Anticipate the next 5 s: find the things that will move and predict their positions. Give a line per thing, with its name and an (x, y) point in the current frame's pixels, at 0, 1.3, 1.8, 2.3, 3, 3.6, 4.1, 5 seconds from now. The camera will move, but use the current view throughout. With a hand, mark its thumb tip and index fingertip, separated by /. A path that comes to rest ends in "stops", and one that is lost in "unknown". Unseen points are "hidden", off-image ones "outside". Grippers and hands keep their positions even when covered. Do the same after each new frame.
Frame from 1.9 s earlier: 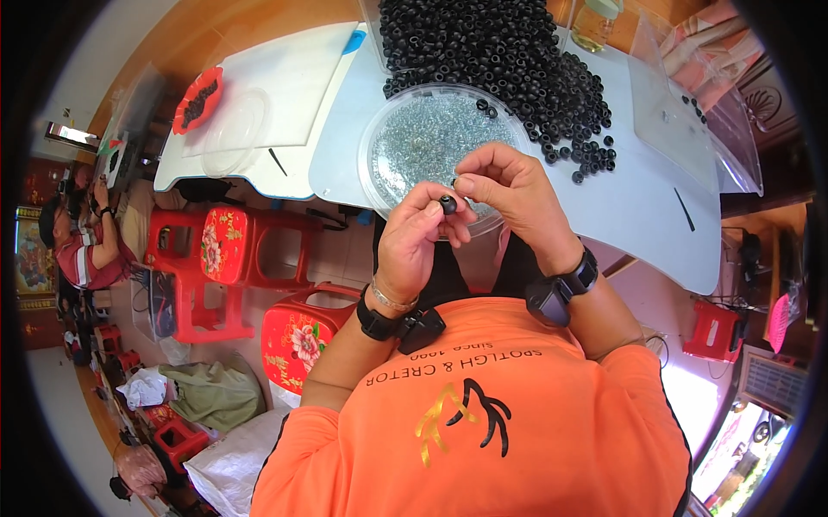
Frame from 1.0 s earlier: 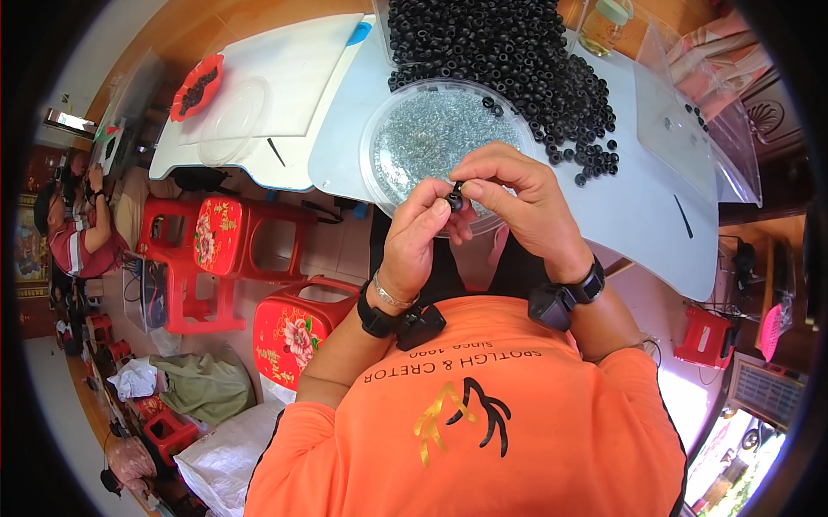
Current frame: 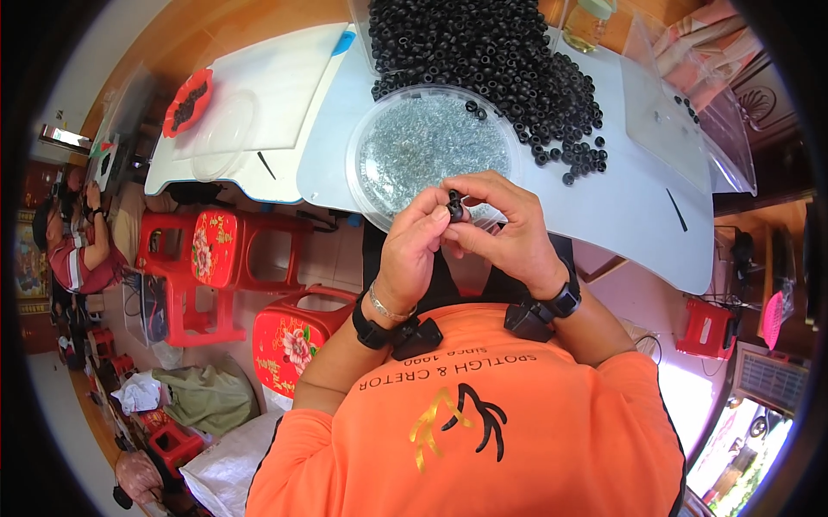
black plastic ring: (454, 207) (444, 207) (446, 213) (449, 210) (455, 216) hidden hidden (471, 229)
left hand: (438, 208)/(459, 209) (430, 206)/(453, 212) (432, 207)/(458, 208) (436, 202)/(464, 203) (437, 211)/(460, 230) (404, 186)/(440, 174) (422, 156)/(450, 150) (440, 213)/(478, 213)
right hand: (455, 227)/(448, 183) (456, 213)/(449, 195) (451, 227)/(446, 194) (451, 225)/(449, 194) (457, 226)/(456, 202) (437, 218)/(445, 202) (457, 192)/(468, 185) (484, 240)/(482, 219)

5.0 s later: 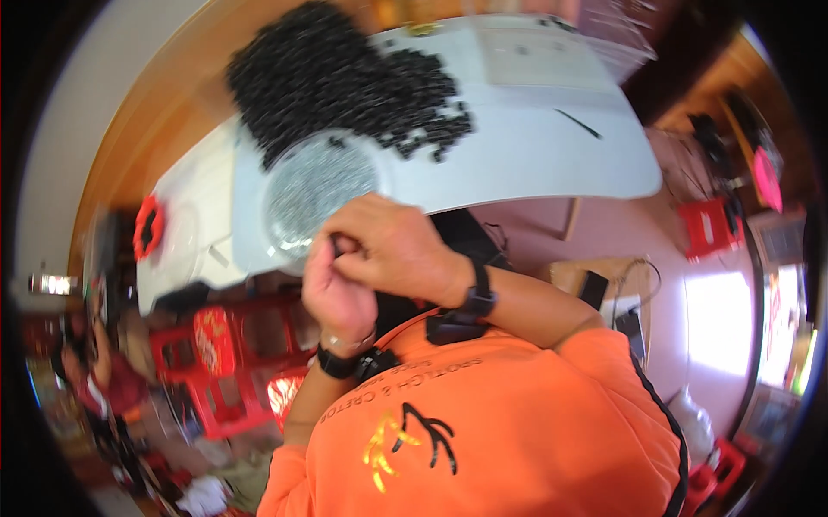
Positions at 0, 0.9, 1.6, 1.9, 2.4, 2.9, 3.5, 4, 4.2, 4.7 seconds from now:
black plastic ring: (333, 141) (333, 141) (333, 141) (333, 144) (304, 185) (315, 217) (300, 232) (294, 243) (287, 241) (295, 240)
left hand: (313, 244)/(338, 230) (304, 246)/(333, 242) (274, 242)/(297, 236) (289, 234)/(314, 233) (297, 203)/(314, 190) (306, 219)/(326, 214) (291, 234)/(313, 218) (285, 245)/(305, 237) (278, 246)/(296, 242) (287, 243)/(302, 239)
right hand: (347, 250)/(331, 235) (328, 258)/(317, 243) (373, 89)/(370, 86) (342, 143)/(333, 142) (317, 187)/(307, 176) (321, 230)/(303, 217) (306, 238)/(288, 226) (323, 212)/(311, 199) (349, 191)/(340, 181) (344, 183)/(340, 182)

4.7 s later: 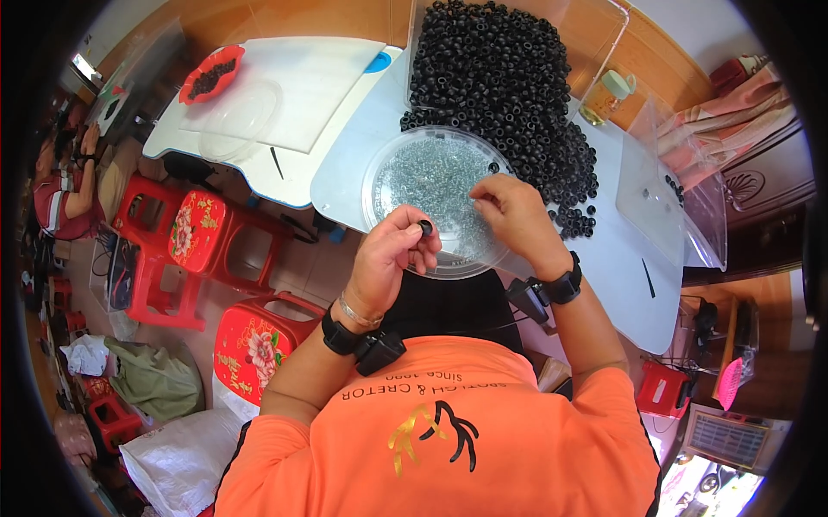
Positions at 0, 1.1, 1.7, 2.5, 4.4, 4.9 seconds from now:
black plastic ring: (424, 227) (465, 229) (463, 225) (446, 225) (438, 228) (440, 233)
left hand: (414, 223)/(428, 229) (451, 225)/(463, 229) (450, 224)/(463, 229) (436, 221)/(449, 232) (424, 227)/(441, 232) (428, 230)/(444, 236)
right hand: (483, 204)/(479, 199) (476, 224)/(469, 219) (500, 207)/(498, 212) (465, 226)/(463, 220) (538, 224)/(583, 155) (631, 200)/(647, 167)

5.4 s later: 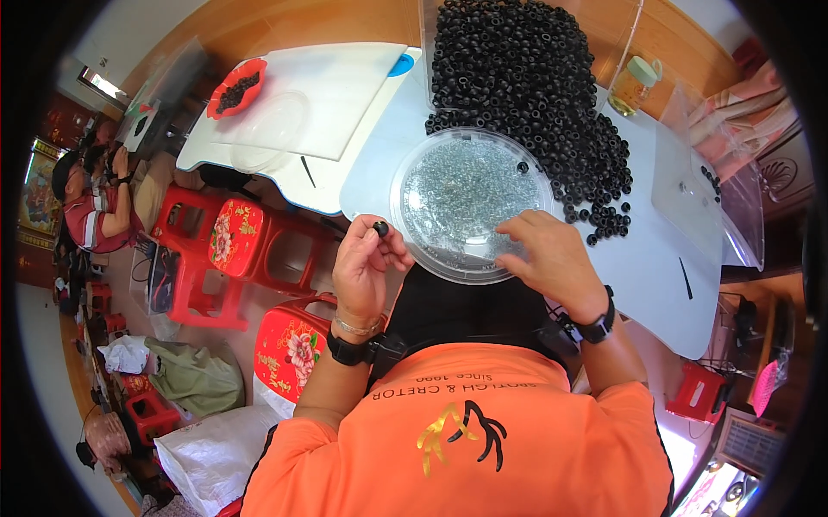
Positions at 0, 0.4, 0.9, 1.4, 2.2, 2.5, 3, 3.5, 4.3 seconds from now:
black plastic ring: (380, 229) (392, 232) (402, 218) (447, 203) (410, 215) (407, 217) (411, 216) (422, 222) (435, 223)
left hand: (370, 228)/(387, 229) (380, 231)/(396, 233) (392, 218)/(411, 216) (435, 203)/(450, 200) (398, 215)/(416, 212) (398, 214)/(415, 214) (400, 214)/(418, 216) (409, 220)/(427, 221) (421, 219)/(438, 222)
right hand: (507, 253)/(509, 234) (498, 231)/(502, 226) (507, 176)/(500, 157) (505, 236)/(493, 205) (575, 116)/(568, 86) (531, 169)/(524, 162) (582, 162)/(586, 156) (528, 196)/(525, 192) (494, 205)/(493, 199)

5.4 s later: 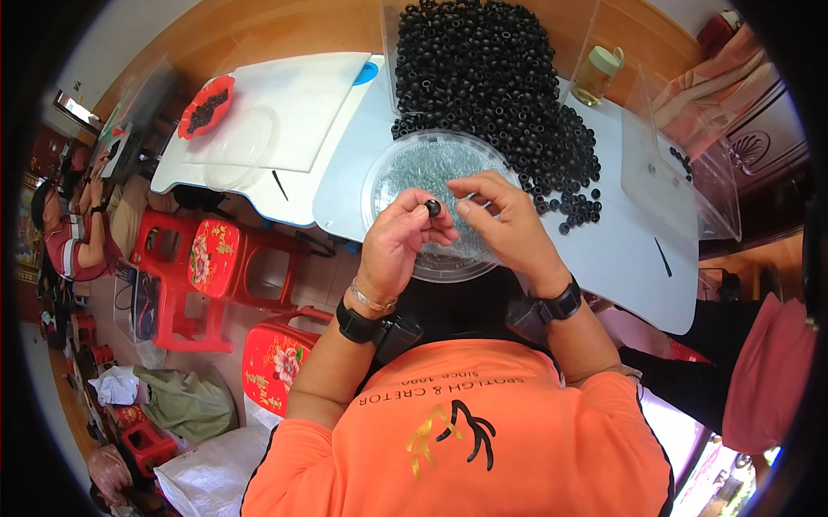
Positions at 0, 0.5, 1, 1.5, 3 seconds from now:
black plastic ring: (432, 207) (443, 222) (456, 239) (427, 207) (448, 229)
left hand: (420, 205)/(438, 209) (433, 222)/(449, 222) (451, 246)/(455, 234) (418, 209)/(432, 213) (436, 226)/(450, 232)
right hand: (470, 202)/(458, 188) (459, 215)/(454, 213) (458, 214)/(467, 225) (475, 200)/(471, 198) (473, 215)/(462, 210)

